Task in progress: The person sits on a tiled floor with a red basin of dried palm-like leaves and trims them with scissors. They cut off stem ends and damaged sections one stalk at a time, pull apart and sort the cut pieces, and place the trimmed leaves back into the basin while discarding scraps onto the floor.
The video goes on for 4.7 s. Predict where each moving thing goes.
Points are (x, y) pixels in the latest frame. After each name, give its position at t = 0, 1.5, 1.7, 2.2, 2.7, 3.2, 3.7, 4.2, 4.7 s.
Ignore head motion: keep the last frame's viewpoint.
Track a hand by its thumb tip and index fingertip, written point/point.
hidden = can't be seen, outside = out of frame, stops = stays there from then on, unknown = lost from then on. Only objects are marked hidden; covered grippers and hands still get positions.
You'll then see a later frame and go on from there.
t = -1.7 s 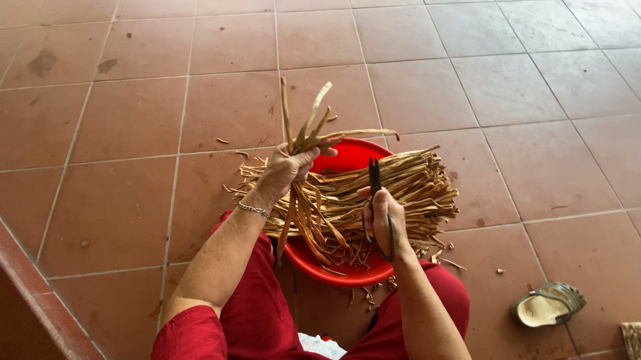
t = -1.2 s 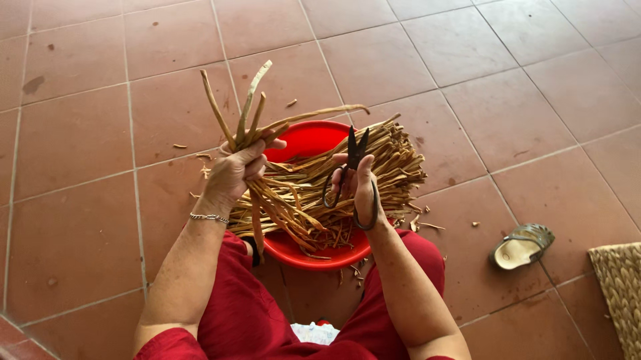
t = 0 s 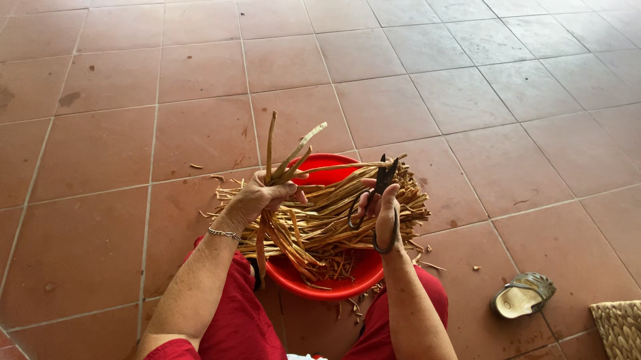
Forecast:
black metal scissors: (381, 195) (371, 206) (373, 205) (372, 203) (375, 203) (370, 204) (370, 205) (370, 208) (385, 206)
left hand: (294, 185)/(304, 176) (282, 175)/(292, 177) (282, 176)/(291, 177) (285, 177)/(294, 180) (288, 179)/(294, 184) (285, 173)/(294, 177) (283, 177)/(292, 180) (285, 179)/(291, 183) (283, 173)/(290, 174)
right hand: (399, 187)/(364, 181) (385, 199)/(356, 193) (386, 200)/(358, 198) (389, 197)/(357, 195) (390, 197)/(361, 206) (388, 199)/(352, 192) (381, 202)/(357, 198) (383, 204)/(353, 203) (400, 198)/(368, 207)

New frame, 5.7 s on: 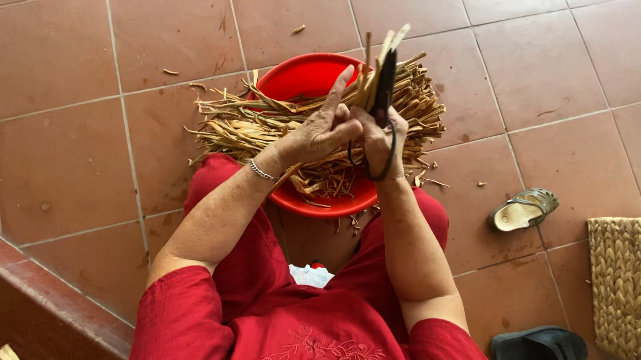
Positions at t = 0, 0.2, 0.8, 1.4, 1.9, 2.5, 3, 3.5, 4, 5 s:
black metal scissors: (382, 112) (399, 108) (398, 96) (408, 80) (413, 71) (423, 137) (345, 219) (372, 209) (377, 213) (378, 208)
bunch of long dried stalks: (359, 105) (360, 117) (199, 84) outside outside hidden hidden hidden hidden hidden
handful of dried brown stalks: hidden hidden hidden hidden hidden hidden hidden hidden (343, 142) (336, 176)
left hand: (353, 133)/(352, 77) (343, 156)/(346, 127) (202, 54)/(197, 55) outside outside outside (227, 182)/(230, 181) (336, 162)/(332, 136) (329, 153)/(332, 135) (336, 184)/(336, 176)
right hand: (358, 112)/(357, 107) (373, 103)/(376, 107) (378, 81)/(376, 85) (388, 40)/(394, 61) (392, 44)/(395, 58) (410, 129)/(395, 130) (328, 218)/(339, 210) (366, 195)/(362, 195) (371, 200)/(369, 199) (381, 199)/(370, 189)

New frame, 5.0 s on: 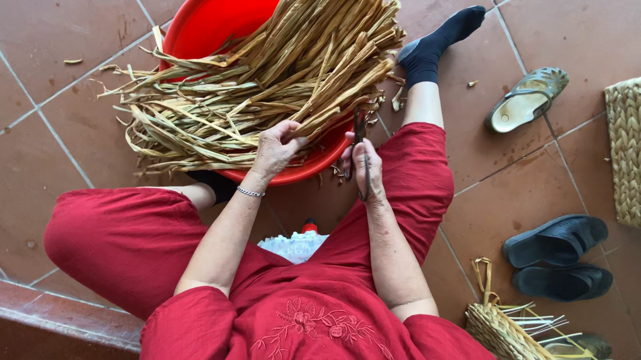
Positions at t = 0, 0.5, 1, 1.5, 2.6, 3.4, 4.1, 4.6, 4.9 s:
black metal scissors: (360, 148) (342, 160) (344, 169) (342, 171) (368, 158) (355, 164) (365, 160) stops
handful of dried brown stalks: (306, 125) (297, 143) (311, 142) (323, 144) (334, 89) (329, 134) (333, 128) (335, 62) (337, 74)
left hand: (308, 135)/(306, 125) (309, 152)/(307, 145) (320, 143)/(313, 126) (336, 143)/(337, 143) (349, 81)/(346, 71) (347, 136)/(345, 141) (348, 128)/(346, 136) (353, 58)/(344, 46) (352, 73)/(342, 73)
right hand: (359, 138)/(347, 129) (333, 147)/(327, 135) (333, 161)/(334, 150) (333, 168)/(340, 150) (378, 138)/(355, 137) (349, 159)/(346, 146) (368, 148)/(352, 151) (377, 143)/(351, 148) (366, 145)/(349, 145)

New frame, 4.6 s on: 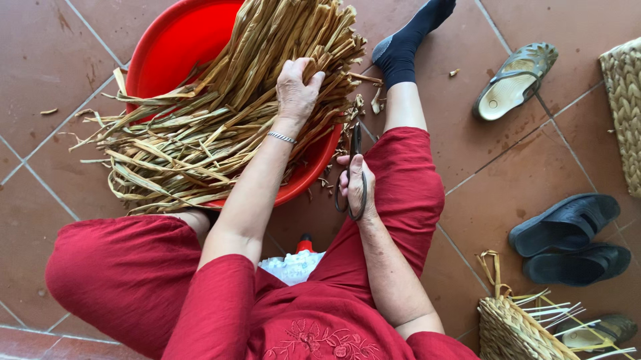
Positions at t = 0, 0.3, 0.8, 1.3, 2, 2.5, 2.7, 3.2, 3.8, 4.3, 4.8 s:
handful of dried brown stalks: (307, 73) (312, 84) (314, 143) (310, 142) (282, 116) (306, 61) (302, 68) (316, 135) (314, 139) (314, 139) (286, 100)
left hand: (325, 66)/(314, 54) (327, 81)/(317, 82) (333, 148)/(332, 145) (330, 142)/(330, 143) (297, 104)/(301, 109) (322, 56)/(309, 43) (314, 64)/(309, 58) (331, 138)/(335, 131) (331, 139)/(333, 137) (333, 143)/(332, 146) (306, 93)/(299, 92)
right hand: (361, 150)/(338, 156) (350, 154)/(335, 154) (336, 167)/(338, 148) (334, 166)/(334, 163) (379, 152)/(350, 158) (363, 150)/(342, 157) (352, 152)/(338, 156) (333, 162)/(335, 148) (331, 162)/(335, 158) (332, 164)/(336, 163) (386, 142)/(350, 145)

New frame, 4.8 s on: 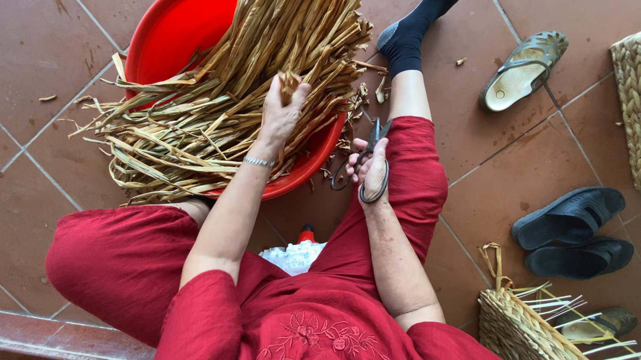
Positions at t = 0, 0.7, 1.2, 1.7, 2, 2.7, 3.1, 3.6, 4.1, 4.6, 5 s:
black metal scissors: (367, 158) (351, 153) (349, 157) (348, 160) (350, 158) (342, 165) (344, 162) (374, 154) (362, 152) (344, 159) (344, 159)
handful of dried brown stalks: (288, 88) (307, 89) (315, 120) (317, 124) (318, 120) (314, 123) (319, 126) (314, 114) (326, 112) (314, 124) (313, 124)
left hand: (309, 81)/(303, 80) (324, 87)/(325, 83) (334, 121)/(334, 117) (336, 131)/(333, 116) (334, 125)/(335, 114) (331, 128)/(335, 122) (336, 134)/(338, 130) (336, 115)/(329, 109) (342, 111)/(341, 103) (334, 127)/(334, 123) (333, 125)/(334, 123)
right hand: (390, 132)/(353, 135) (343, 142)/(341, 135) (337, 145)/(336, 135) (334, 146)/(336, 140) (338, 144)/(334, 143) (331, 151)/(333, 149) (333, 151)/(333, 143) (397, 130)/(361, 137) (366, 130)/(346, 136) (332, 146)/(335, 135) (333, 147)/(333, 138)

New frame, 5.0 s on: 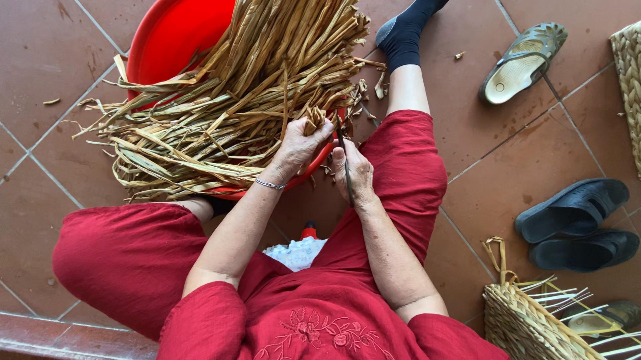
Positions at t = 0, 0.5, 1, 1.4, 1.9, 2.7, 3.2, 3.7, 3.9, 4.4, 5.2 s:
black metal scissors: (345, 155) (343, 156) (365, 151) (361, 149) (345, 150) (343, 154) (343, 151) (359, 147) (358, 145) (350, 149) (344, 155)
handful of dried brown stalks: (314, 121) (313, 121) (280, 105) (305, 93) (304, 101) (316, 118) (316, 119) (300, 102) (312, 95) (309, 98) (315, 118)
left hand: (333, 122)/(334, 120) (333, 121)/(332, 120) (299, 99)/(297, 101) (314, 90)/(310, 89) (323, 105)/(321, 95) (331, 122)/(332, 118) (331, 124)/(333, 122) (320, 103)/(313, 93) (329, 95)/(322, 95) (329, 95)/(329, 95) (332, 122)/(331, 120)
right hand: (334, 143)/(334, 135) (331, 144)/(335, 141) (383, 126)/(351, 137) (376, 127)/(348, 135) (336, 138)/(335, 134) (333, 143)/(334, 137) (333, 142)/(337, 142) (364, 127)/(344, 134) (360, 128)/(342, 135) (341, 131)/(340, 132) (334, 141)/(336, 145)

